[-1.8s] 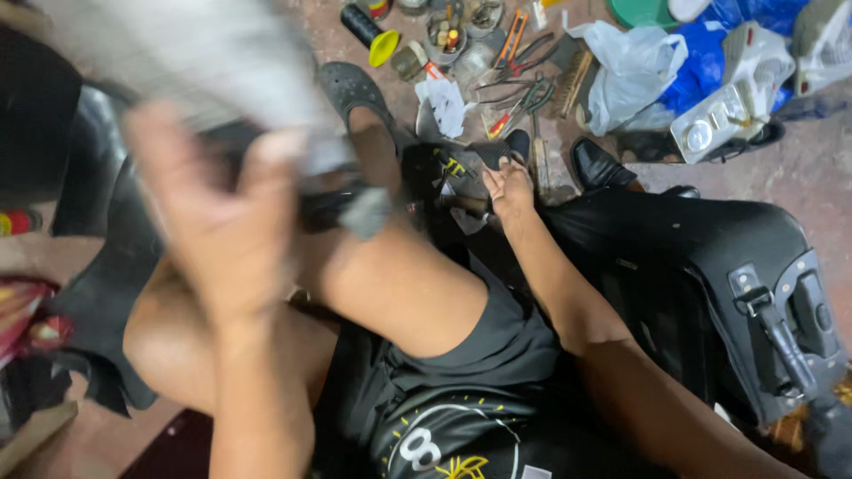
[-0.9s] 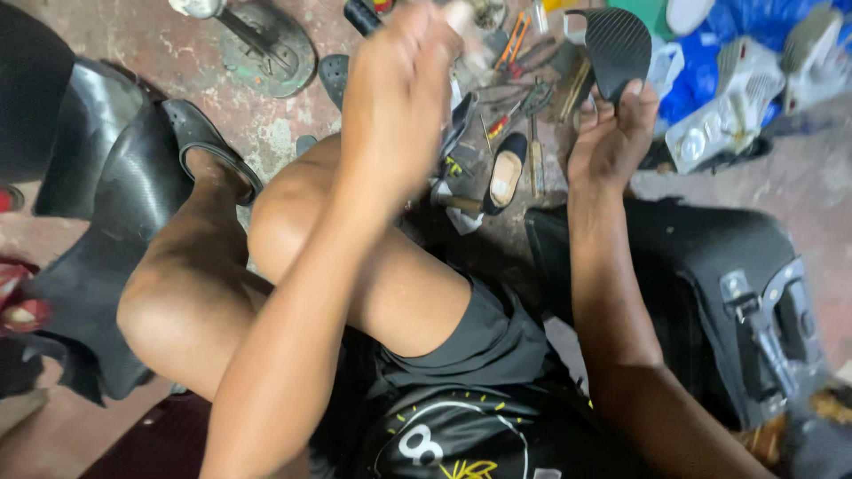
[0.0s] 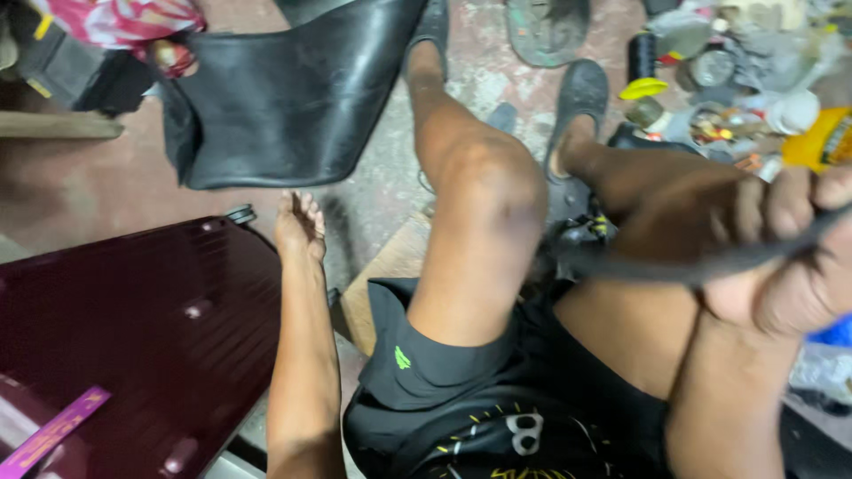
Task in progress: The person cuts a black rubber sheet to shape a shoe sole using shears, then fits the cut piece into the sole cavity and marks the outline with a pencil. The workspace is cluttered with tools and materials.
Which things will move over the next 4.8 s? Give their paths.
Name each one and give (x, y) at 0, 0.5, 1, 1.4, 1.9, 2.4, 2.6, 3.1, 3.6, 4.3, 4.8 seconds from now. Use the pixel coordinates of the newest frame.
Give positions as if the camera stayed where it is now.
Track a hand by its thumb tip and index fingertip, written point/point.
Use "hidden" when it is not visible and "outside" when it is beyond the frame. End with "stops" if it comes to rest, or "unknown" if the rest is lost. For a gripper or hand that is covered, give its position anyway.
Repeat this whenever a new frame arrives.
ribbed black rubber sole piece: (706, 263) (659, 316) (661, 321) (638, 304) (596, 343) (662, 308) outside (829, 334) (850, 292) (652, 397) (475, 256)
large black rubber sheet with cutouts: (293, 100) (293, 100) (292, 82) (264, 126) (346, 198) (379, 171) (316, 77) (416, 140) (361, 89) (403, 195) (395, 200)
left hand: (276, 177)/(297, 179) (194, 112)/(108, 103) (227, 69)/(200, 74) (420, 208)/(384, 205) (429, 348)/(431, 310) (268, 179)/(268, 192) (135, 71)/(144, 92) (364, 324)/(347, 293) (244, 158)/(224, 174) (457, 352)/(472, 331) (445, 341)/(457, 334)
right hand: (810, 211)/(790, 183) (701, 234)/(683, 223) (696, 242)/(675, 230) (630, 221)/(606, 193) (630, 253)/(614, 227) (756, 157)/(698, 133) outside outside outside (684, 281)/(636, 323) (461, 183)/(477, 198)

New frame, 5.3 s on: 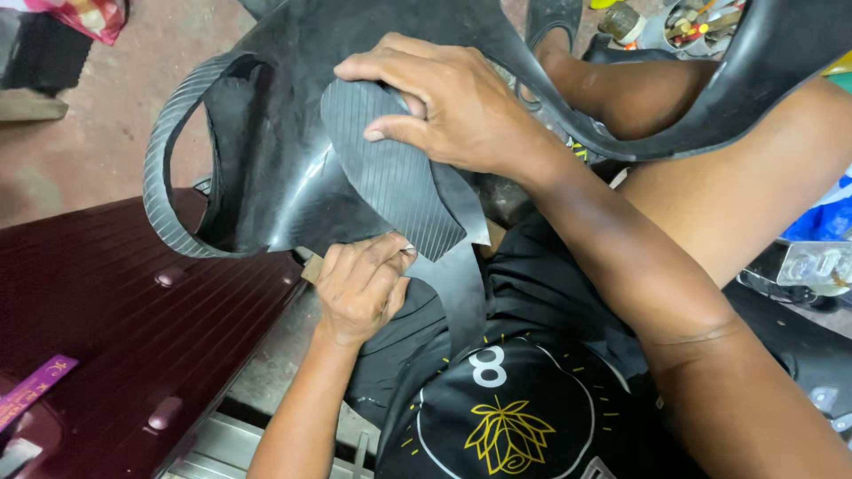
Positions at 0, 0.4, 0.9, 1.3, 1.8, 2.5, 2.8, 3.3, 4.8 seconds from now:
ribbed black rubber sole piece: (389, 166) (389, 170) (401, 174) (408, 194) (412, 198) (410, 203) (413, 202) stops
large black rubber sheet with cutouts: (306, 120) (294, 141) (302, 146) (313, 151) (321, 144) (319, 147) (324, 145) (317, 157) (322, 173)
left hand: (408, 264)/(405, 259) (406, 263)/(406, 257) (400, 263)/(413, 247) (399, 264)/(413, 247) (405, 260)/(414, 244) stops
right hand: (369, 142)/(344, 69) (392, 156)/(367, 86) (406, 166)/(386, 95) (409, 184)/(393, 116) (422, 163)/(401, 115) (468, 191)/(456, 179) (470, 219)/(469, 215) (475, 232)/(479, 236) (481, 261)/(442, 274)

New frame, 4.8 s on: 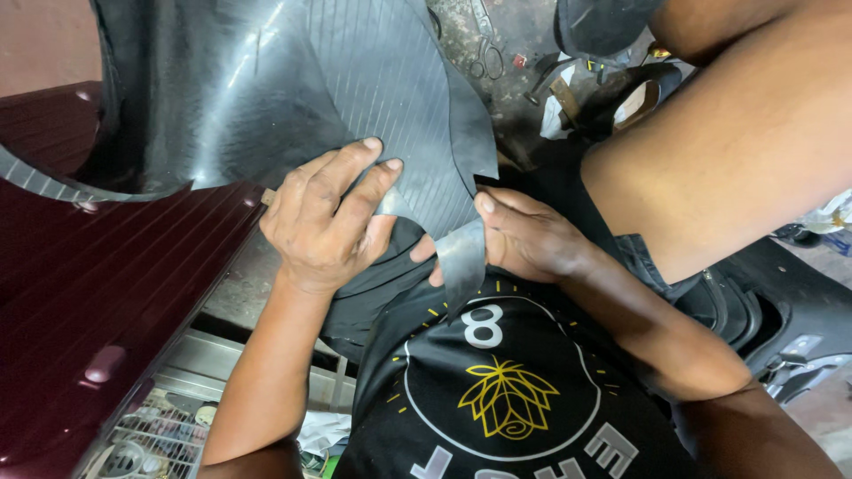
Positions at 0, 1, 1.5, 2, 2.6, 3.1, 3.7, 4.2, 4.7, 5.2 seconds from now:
ribbed black rubber sole piece: (397, 106) (410, 112) (408, 109) (399, 104) (397, 104) (402, 112) (399, 102) (406, 107) (399, 112) (397, 131)
large black rubber sheet with cutouts: (253, 60) (260, 91) (244, 85) (255, 60) (243, 24) outside outside outside (237, 14) outside
left hand: (401, 193)/(393, 166) (391, 196)/(395, 161) (426, 218)/(401, 166) (440, 221)/(409, 159) (447, 177)/(372, 76) (460, 133)/outside (462, 123)/outside (441, 139)/(389, 67) (373, 212)/(413, 132) (380, 199)/(398, 129)
right hand: (480, 199)/(428, 210) (457, 209)/(437, 209) (458, 213)/(437, 215) (454, 230)/(431, 199) (452, 237)/(429, 220) (445, 240)/(429, 235) (448, 243)/(431, 235) (451, 243)/(433, 235) (455, 246)/(421, 226) (639, 263)/(603, 195)

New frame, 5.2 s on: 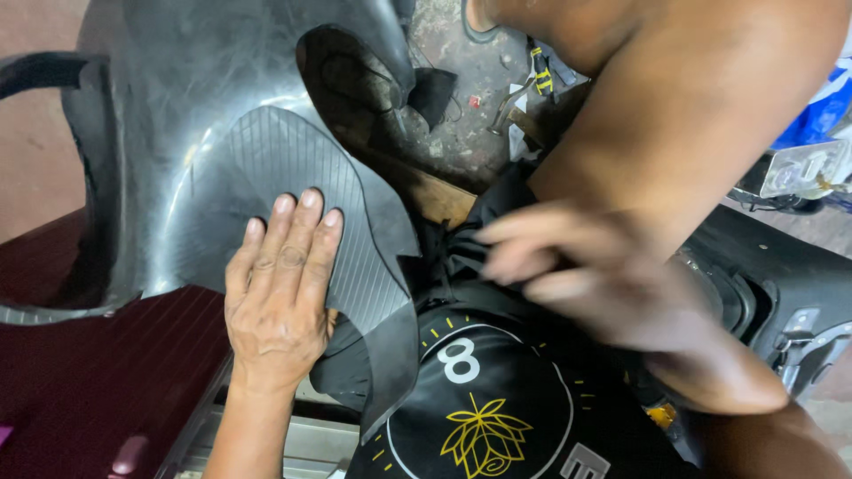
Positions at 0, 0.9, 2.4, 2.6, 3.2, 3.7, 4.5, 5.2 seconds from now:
ribbed black rubber sole piece: (330, 213) (230, 224) (324, 204) (329, 200) (335, 183) (330, 192) stops
large black rubber sheet with cutouts: (206, 120) outside (189, 118) (172, 158) (196, 182) (180, 193) (181, 148) (188, 149)
thin yellow marking pencil: hidden hidden hidden hidden (455, 231) (442, 243) (531, 198) (420, 187)
left hand: (327, 272)/(330, 211) (259, 264)/(253, 227) (330, 265)/(356, 206) (332, 263)/(359, 208) (350, 255)/(361, 205) (362, 270)/(401, 235) (368, 279)/(387, 235) (366, 280)/(373, 224)
right hand: (537, 291)/(501, 237) (541, 114)/(517, 125) unknown

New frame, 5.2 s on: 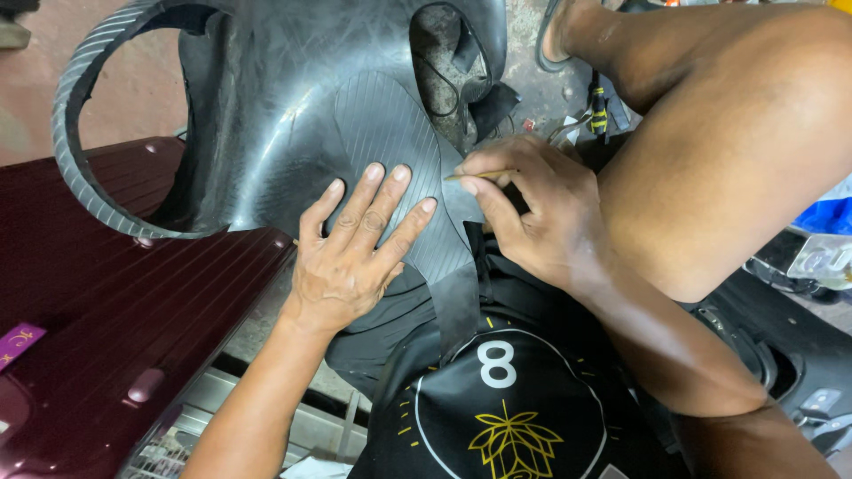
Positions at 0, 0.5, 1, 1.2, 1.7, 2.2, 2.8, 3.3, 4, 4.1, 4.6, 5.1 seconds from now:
large black rubber sheet with cutouts: (293, 100) (292, 106) (281, 121) (280, 123) (283, 127) (275, 140) (277, 138) (279, 131) (286, 149) (283, 152) (286, 161) (283, 166)
thin yellow marking pencil: (486, 174) (476, 209) (507, 256) (508, 261) (522, 269) (476, 288) (527, 248) (498, 240) (472, 279) (452, 274) (441, 275) (442, 280)
right hand: (468, 182)/(473, 172) (463, 208)/(467, 202) (483, 258)/(486, 245) (487, 266)/(491, 252) (497, 273)/(507, 262) (457, 295)/(461, 282) (502, 252)/(519, 242) (480, 242)/(490, 231) (449, 281)/(454, 272) (437, 278)/(438, 269) (435, 275)/(429, 271) (430, 277)/(431, 273)

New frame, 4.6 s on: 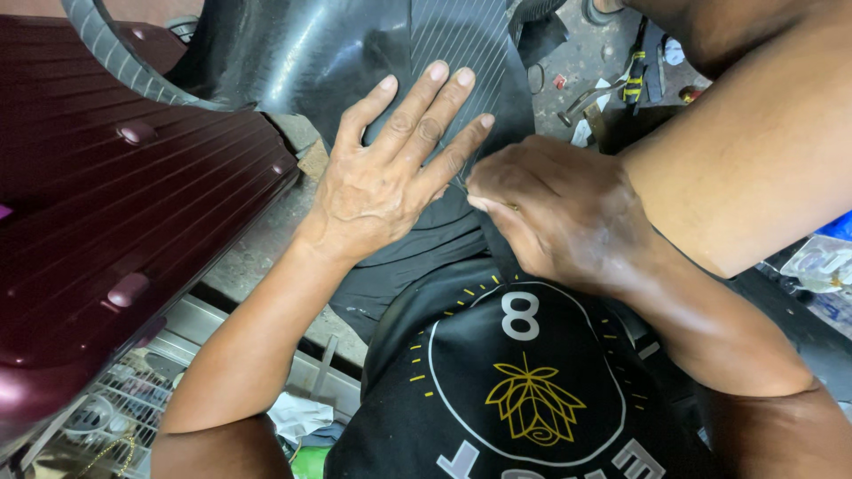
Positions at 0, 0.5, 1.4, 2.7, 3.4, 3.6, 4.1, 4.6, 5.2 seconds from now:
ribbed black rubber sole piece: (466, 73) (466, 76) (466, 83) (454, 87) (460, 60) (457, 64) (457, 64) (458, 62) (445, 69)
large black rubber sheet with cutouts: (326, 40) (323, 44) (317, 63) (309, 41) (309, 32) (308, 33) (308, 35) (312, 28) (308, 21)
thin yellow marking pencil: (493, 202) (497, 207) (503, 226) (500, 208) (494, 171) (477, 179) (469, 178) (469, 167) hidden
left hand: (439, 170)/(476, 119) (441, 168)/(476, 120) (439, 164)/(474, 122) (435, 182)/(475, 128) (455, 179)/(460, 102) (451, 183)/(457, 103) (453, 183)/(456, 100) (456, 183)/(447, 125) (439, 187)/(448, 147)
right hand: (483, 203)/(483, 195) (480, 203)/(489, 195) (485, 218)/(484, 206) (481, 203)/(487, 194) (476, 179)/(484, 169) (461, 183)/(466, 172) (459, 178)/(456, 164) (471, 167)/(469, 157) (446, 129)/(456, 116)

